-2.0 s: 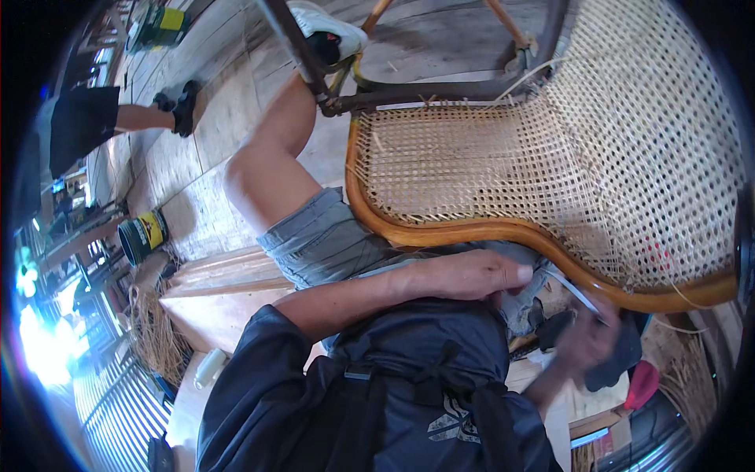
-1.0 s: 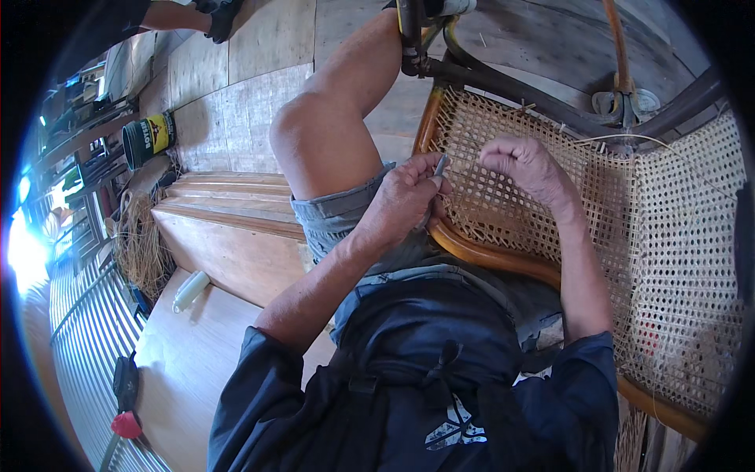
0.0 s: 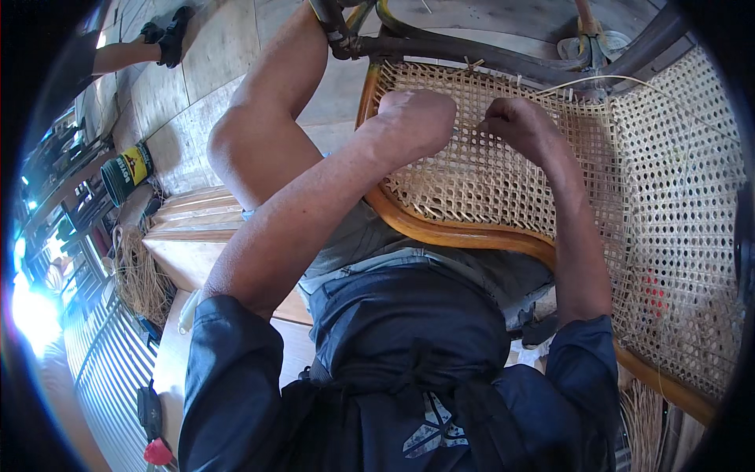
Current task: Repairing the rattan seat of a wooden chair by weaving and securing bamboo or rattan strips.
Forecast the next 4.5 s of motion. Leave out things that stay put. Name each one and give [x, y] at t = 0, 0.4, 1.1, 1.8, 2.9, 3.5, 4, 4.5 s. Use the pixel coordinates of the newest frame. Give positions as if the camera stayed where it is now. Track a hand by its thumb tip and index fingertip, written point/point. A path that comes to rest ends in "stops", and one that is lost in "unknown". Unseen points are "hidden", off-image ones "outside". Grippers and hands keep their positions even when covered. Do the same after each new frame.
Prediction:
slim metal weaving tool: hidden hidden hidden hidden hidden hidden [431, 141] [452, 113]
left hand: [438, 124]/[434, 122] [448, 121]/[445, 120] [452, 124]/[445, 120] [441, 130]/[440, 126] [436, 140]/[438, 131] [421, 134]/[408, 129] [437, 147]/[413, 144] [462, 127]/[450, 122]
right hand: [484, 125]/[487, 122] [494, 132]/[499, 131] [476, 130]/[478, 125] [478, 138]/[482, 135] [477, 141]/[479, 141] [471, 132]/[470, 118] [485, 132]/[477, 118] [488, 132]/[483, 117]

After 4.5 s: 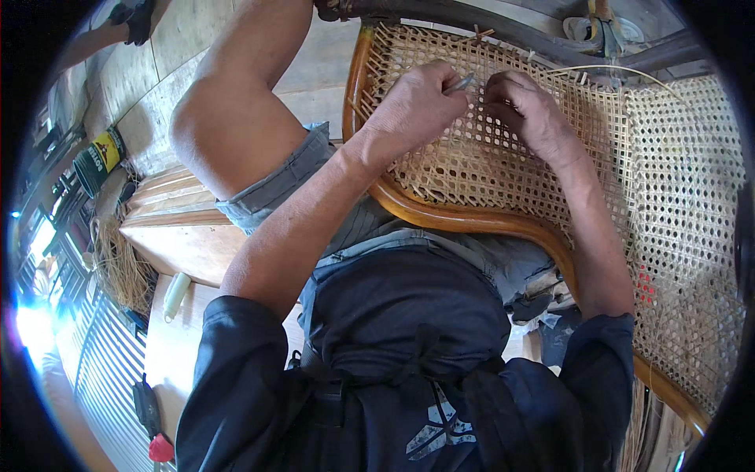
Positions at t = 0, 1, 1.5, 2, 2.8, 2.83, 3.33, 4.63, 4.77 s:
slim metal weaving tool: [458, 86] [429, 135] [430, 134] [454, 159] [508, 106] [507, 107] [511, 118] [544, 128] [522, 86]
thin rattan strip: hidden [442, 132] [447, 130] [430, 92] [428, 122] [427, 119] [432, 117] [441, 120] [442, 120]
left hand: [469, 102]/[453, 95] [439, 147]/[420, 159] [434, 147]/[420, 156] [471, 185]/[467, 163] [417, 136]/[404, 138] [418, 133]/[403, 136] [424, 149]/[403, 149] [460, 177]/[456, 149] [434, 158]/[415, 135]
right hand: [494, 108]/[490, 92] [543, 85]/[542, 77] [508, 95]/[506, 88] [442, 222]/[427, 194] [514, 107]/[544, 122] [513, 106]/[541, 120] [517, 115]/[540, 130] [530, 120]/[522, 104] [576, 58]/[559, 56]

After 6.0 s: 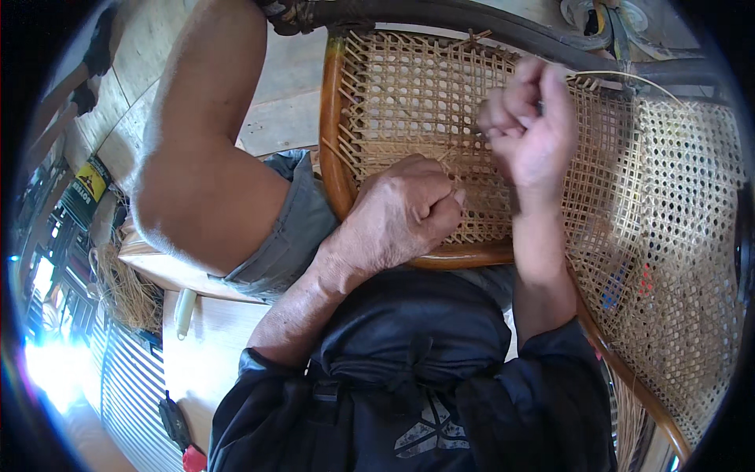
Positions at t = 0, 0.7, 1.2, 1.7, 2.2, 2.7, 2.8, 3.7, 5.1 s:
slim metal weaving tool: [495, 139] [374, 212] [455, 198] [457, 194] [460, 190] [455, 182] [456, 183] [445, 184] [439, 174]
black smartphone: hidden hidden [580, 256] [582, 252] [583, 248] [560, 350] [560, 343] hidden hidden
left hand: [446, 204]/[431, 210] [385, 221]/[411, 228] [457, 207]/[435, 215] [457, 199]/[426, 215] [460, 196]/[431, 213] [457, 185]/[435, 201] [456, 187]/[435, 202] [451, 186]/[432, 204] [449, 178]/[430, 192]
right hand: [561, 73]/[523, 84] [444, 314]/[455, 293] [562, 297]/[561, 291] [574, 256]/[577, 269] [577, 260]/[574, 257] [560, 365]/[564, 364] [561, 355]/[565, 355] [573, 335]/[581, 331] [573, 347]/[577, 345]

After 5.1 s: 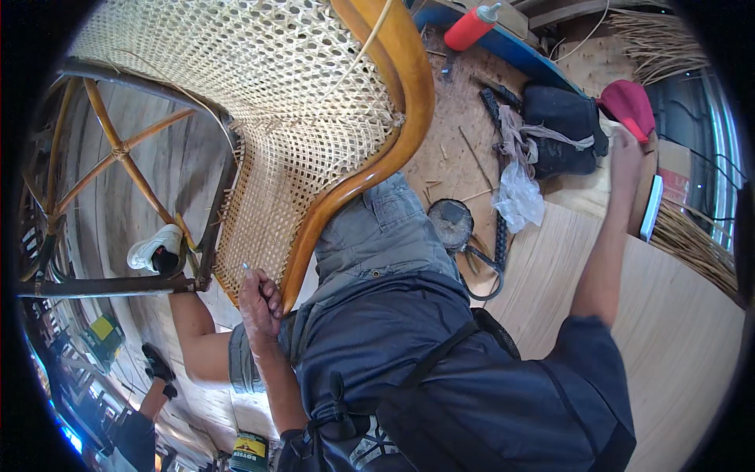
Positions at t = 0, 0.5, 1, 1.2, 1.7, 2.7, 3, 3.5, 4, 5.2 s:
slim metal weaving tool: [247, 269] [251, 264] [250, 264] [251, 262] [249, 265] [250, 263] [249, 265] [250, 264] [252, 290] [225, 312]
pale gray rag: [523, 132] [541, 149] [618, 126] [603, 128] [598, 130] [598, 130] [598, 130] [598, 130] hidden hidden
crumpled clear plastic bag: [518, 197] [518, 197] [518, 197] [518, 197] [518, 197] [527, 73] [509, 68] [509, 68] hidden hidden
round gray abrasive disc: [449, 224] [449, 224] [449, 224] [449, 224] [449, 224] [449, 224] [449, 224] [457, 156] hidden [474, 153]
left hand: [249, 265]/[265, 275] [253, 264]/[267, 275] [250, 263]/[265, 274] [250, 264]/[265, 274] [250, 266]/[265, 275] [251, 266]/[266, 276] [249, 267]/[265, 277] [250, 266]/[266, 274] [256, 284]/[256, 284] [224, 310]/[236, 297]
right hand: [611, 137]/[613, 128] [528, 162]/[528, 155] [623, 133]/[621, 128] [600, 122]/[597, 117] [599, 143]/[601, 132] [535, 72]/[537, 75] [510, 120]/[516, 113] [471, 152]/[471, 154] [427, 186]/[422, 184] [495, 158]/[492, 152]

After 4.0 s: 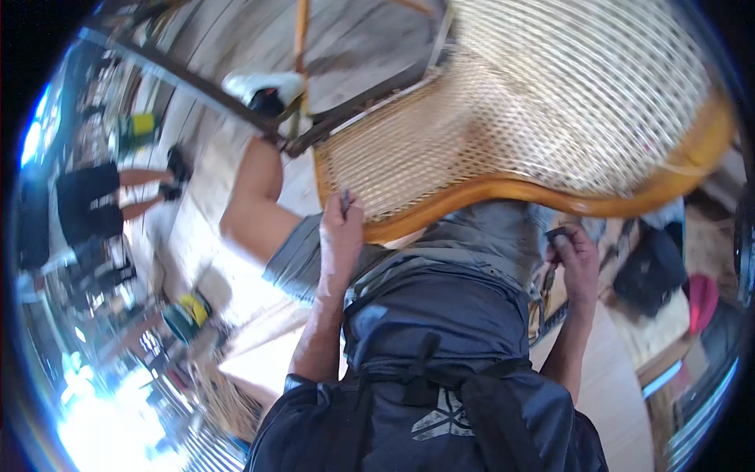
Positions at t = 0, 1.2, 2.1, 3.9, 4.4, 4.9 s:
slim metal weaving tool: [346, 201] [309, 204] [387, 234] [324, 210] [345, 211] [358, 193]
round gray abrasive disc: hidden [589, 230] [431, 227] [555, 206] hidden hidden
left hand: [357, 199]/[352, 197] [311, 202]/[329, 196] [404, 230]/[397, 215] [332, 194]/[349, 189] [346, 216]/[357, 215] [350, 197]/[352, 196]
right hand: [560, 233]/[556, 229] [601, 247]/[601, 241] [446, 195]/[442, 186] [520, 188]/[506, 181] [557, 267]/[560, 269] [367, 165]/[365, 168]

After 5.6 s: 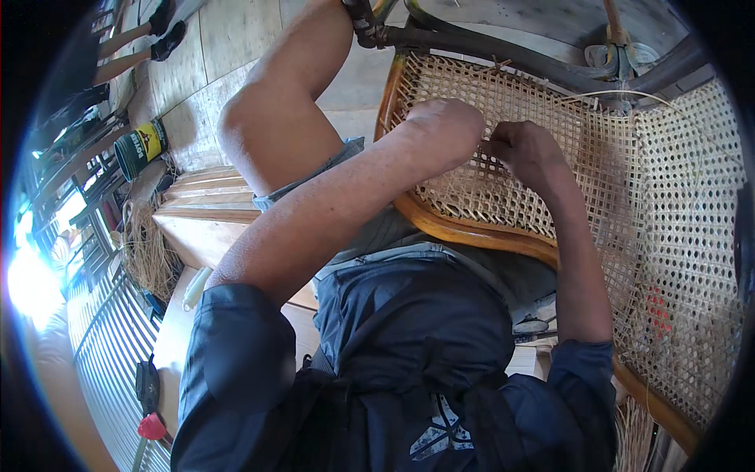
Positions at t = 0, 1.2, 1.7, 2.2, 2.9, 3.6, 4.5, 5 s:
left hand: [454, 138]/[451, 139] [423, 133]/[412, 130] [441, 153]/[441, 152] [443, 145]/[434, 141] [422, 146]/[405, 141] [453, 166]/[442, 180] [410, 146]/[405, 142] [423, 150]/[421, 147]
right hand: [491, 147]/[497, 145] [464, 146]/[466, 140] [480, 158]/[484, 153] [476, 155]/[477, 150] [495, 133]/[491, 122] [509, 118]/[504, 112] [471, 154]/[472, 147] [474, 156]/[477, 150]

